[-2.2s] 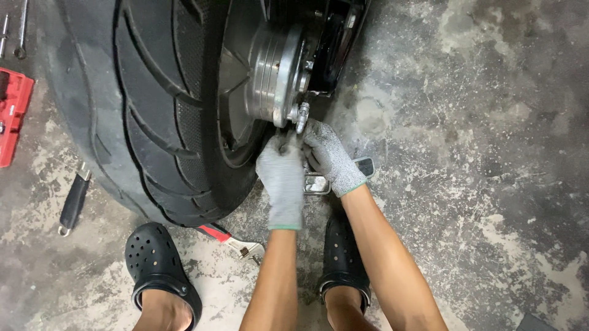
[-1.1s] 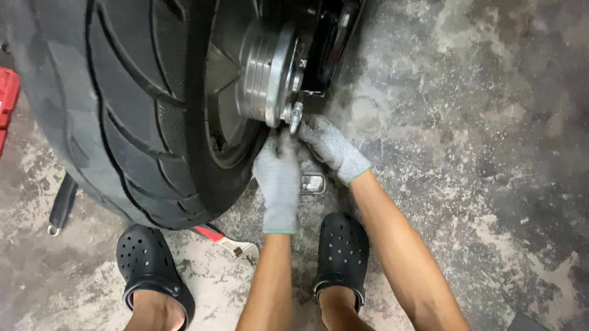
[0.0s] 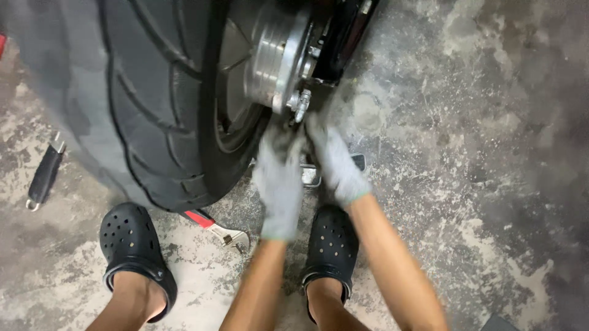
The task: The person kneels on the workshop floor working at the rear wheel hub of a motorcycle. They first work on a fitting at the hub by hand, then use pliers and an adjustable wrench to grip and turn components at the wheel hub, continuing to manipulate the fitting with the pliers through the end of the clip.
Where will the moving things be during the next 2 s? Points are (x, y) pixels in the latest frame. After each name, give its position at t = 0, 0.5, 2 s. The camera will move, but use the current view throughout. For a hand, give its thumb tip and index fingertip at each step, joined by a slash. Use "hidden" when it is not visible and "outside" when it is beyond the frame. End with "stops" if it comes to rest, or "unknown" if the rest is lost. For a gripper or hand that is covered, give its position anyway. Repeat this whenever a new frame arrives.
left hand: (294, 142)/(280, 134) (228, 244)/(225, 232) outside
right hand: (302, 122)/(294, 134) (296, 124)/(285, 131) (300, 114)/(293, 122)

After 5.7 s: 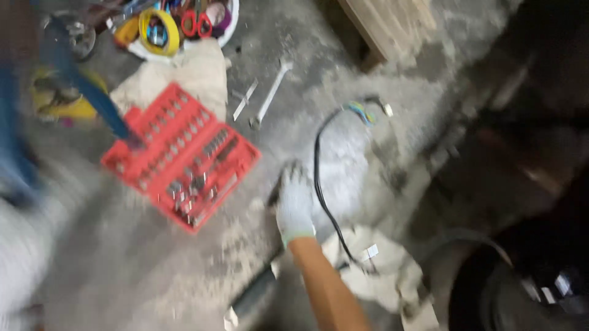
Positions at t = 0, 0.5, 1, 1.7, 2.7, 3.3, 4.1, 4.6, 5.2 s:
blue-handled pliers: (37, 64) hidden hidden outside outside outside outside outside outside
right hand: (281, 196)/(292, 163) outside/(305, 318) outside outside outside outside outside outside outside

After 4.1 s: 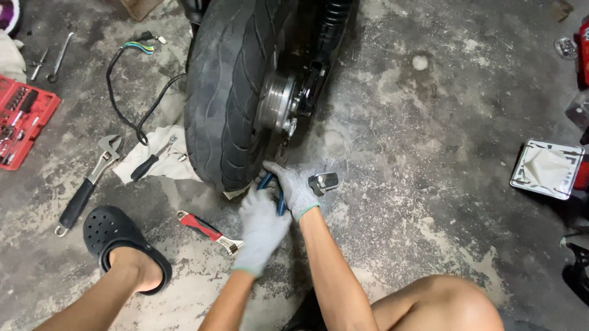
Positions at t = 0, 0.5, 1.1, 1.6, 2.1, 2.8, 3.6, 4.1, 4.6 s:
left hand: (287, 210)/(262, 190) (255, 197)/(284, 208) (285, 201)/(264, 181) (280, 204)/(241, 191) (244, 188)/(271, 200) (285, 201)/(247, 192) (283, 205)/(272, 201) (281, 197)/(271, 196) (290, 210)/(286, 208)
right hand: (273, 169)/(265, 168) (273, 161)/(271, 162) (274, 159)/(266, 161) (260, 159)/(254, 163) (261, 162)/(253, 164) (267, 154)/(261, 159) (278, 158)/(273, 157) (271, 167)/(274, 164) (282, 165)/(272, 165)

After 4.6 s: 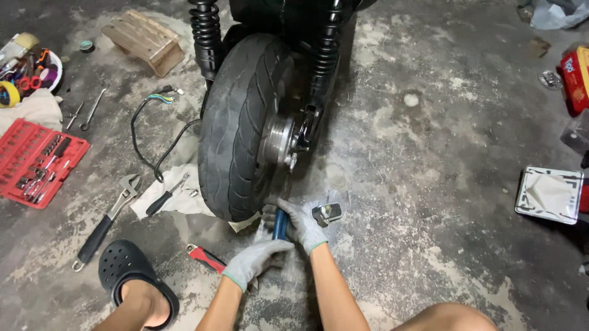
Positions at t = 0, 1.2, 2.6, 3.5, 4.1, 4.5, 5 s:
left hand: (288, 245)/(285, 243) (290, 243)/(272, 236) (281, 229)/(289, 231) (272, 233)/(291, 238) (297, 246)/(266, 235) (277, 243)/(295, 246) (290, 248)/(257, 238)
right hand: (277, 201)/(269, 202) (273, 198)/(271, 203) (284, 192)/(281, 194) (282, 195)/(278, 196) (275, 194)/(272, 200) (279, 196)/(278, 199) (270, 199)/(269, 201)

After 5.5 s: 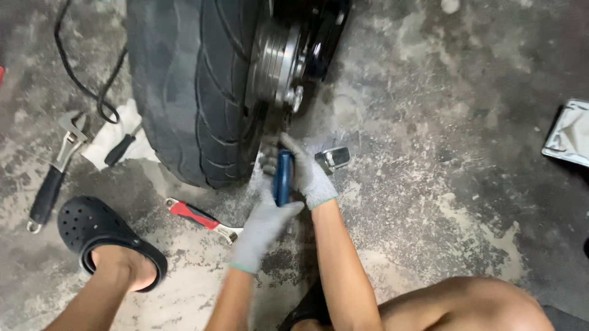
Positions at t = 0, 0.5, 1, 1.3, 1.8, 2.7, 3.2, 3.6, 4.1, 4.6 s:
left hand: (295, 206)/(283, 189) (284, 205)/(295, 203) (306, 205)/(285, 199) (270, 197)/(289, 200) (297, 206)/(274, 194) (275, 193)/(284, 184) (265, 182)/(276, 194) (266, 184)/(277, 196) (284, 192)/(271, 180) (276, 179)/(279, 179)
right hand: (279, 141)/(268, 144) (283, 143)/(270, 138) (273, 145)/(264, 144) (280, 145)/(274, 148) (298, 134)/(272, 139) (278, 163)/(299, 144) (273, 157)/(301, 137) (274, 157)/(298, 138) (264, 140)/(268, 158) (270, 134)/(274, 152)

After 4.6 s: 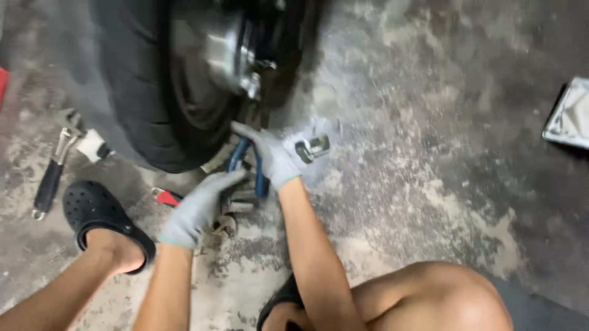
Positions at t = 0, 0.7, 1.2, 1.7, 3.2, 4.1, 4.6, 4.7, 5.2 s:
blue-handled pliers: (249, 147) (256, 148) (262, 139) (254, 165) (266, 147) stops
left hand: (240, 172)/(251, 173) (274, 186)/(224, 170) unknown
right hand: (241, 131)/(248, 148) (247, 132)/(243, 139) (256, 130)/(246, 129) (255, 142)/(249, 146) (257, 142)/(276, 131) (264, 138)/(282, 126) (264, 138)/(285, 125) (262, 138)/(283, 125) (252, 126)/(260, 150)

